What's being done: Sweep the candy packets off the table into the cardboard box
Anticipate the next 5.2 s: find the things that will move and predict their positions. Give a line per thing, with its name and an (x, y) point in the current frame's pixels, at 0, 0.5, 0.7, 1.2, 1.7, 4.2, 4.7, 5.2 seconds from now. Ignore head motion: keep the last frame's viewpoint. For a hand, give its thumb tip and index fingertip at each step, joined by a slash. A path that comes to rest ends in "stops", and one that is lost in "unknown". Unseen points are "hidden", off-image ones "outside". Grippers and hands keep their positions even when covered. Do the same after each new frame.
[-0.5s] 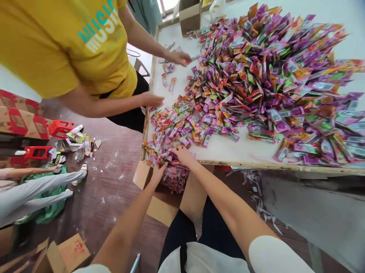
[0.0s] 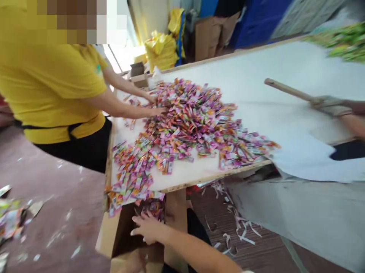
pile of purple and orange candy packets: (188, 127) (195, 120) (195, 122) (191, 123) (186, 126) (193, 126) (193, 127) (193, 117)
left hand: (150, 262)/(144, 264) (224, 137)/(219, 125) (219, 140)/(214, 131) (193, 146)/(191, 139) (185, 151)/(182, 144) (130, 185)/(122, 183) unknown

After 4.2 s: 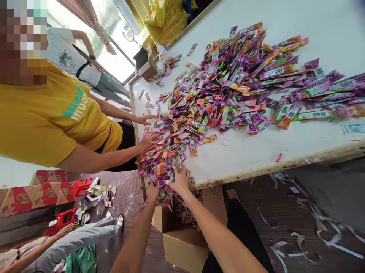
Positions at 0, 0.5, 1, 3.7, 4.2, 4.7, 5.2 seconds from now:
pile of purple and orange candy packets: (217, 102) (216, 105) (211, 93) (194, 142) (197, 123) (215, 89) (222, 103)
right hand: (167, 182)/(174, 168) (166, 207)/(166, 198) (258, 149)/(256, 141) (167, 223)/(167, 204) (190, 194)/(188, 190) (210, 150)/(205, 146) (283, 116)/(282, 114)

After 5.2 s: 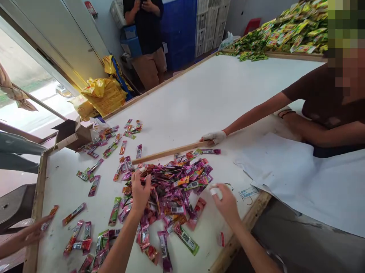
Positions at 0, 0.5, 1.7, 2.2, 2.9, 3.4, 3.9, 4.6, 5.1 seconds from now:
pile of purple and orange candy packets: (163, 193) (161, 209) outside outside (138, 233) outside outside outside outside
left hand: (149, 175)/(145, 170) (160, 183)/(155, 177) unknown
right hand: (212, 194)/(210, 189) (190, 178)/(187, 165) outside outside (184, 181)/(187, 170) (139, 256)/(136, 236) outside outside/(100, 268) outside

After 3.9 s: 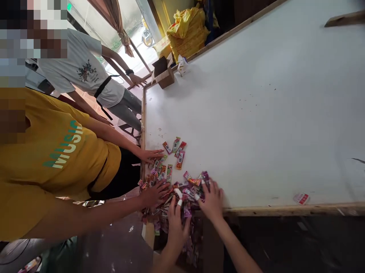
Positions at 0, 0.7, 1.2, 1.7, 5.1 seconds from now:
pile of purple and orange candy packets: (178, 193) (179, 192) (183, 223) (185, 226) (215, 271)
left hand: (186, 217)/(182, 202) (166, 167)/(160, 161) unknown
right hand: (200, 196)/(204, 184) (175, 167)/(175, 158) (159, 228)/(157, 220) (177, 200)/(179, 187) unknown

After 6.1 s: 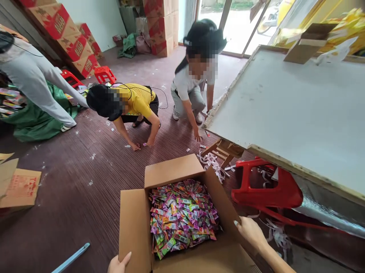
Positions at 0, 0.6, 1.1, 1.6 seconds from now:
pile of purple and orange candy packets: (182, 216) (166, 205) (165, 201) (164, 200)
large open cardboard box: (182, 220) (168, 221) (166, 216) (165, 217)
right hand: (237, 219)/(235, 219) (212, 207)/(213, 209) (215, 212)/(217, 214) (212, 212)/(214, 213)

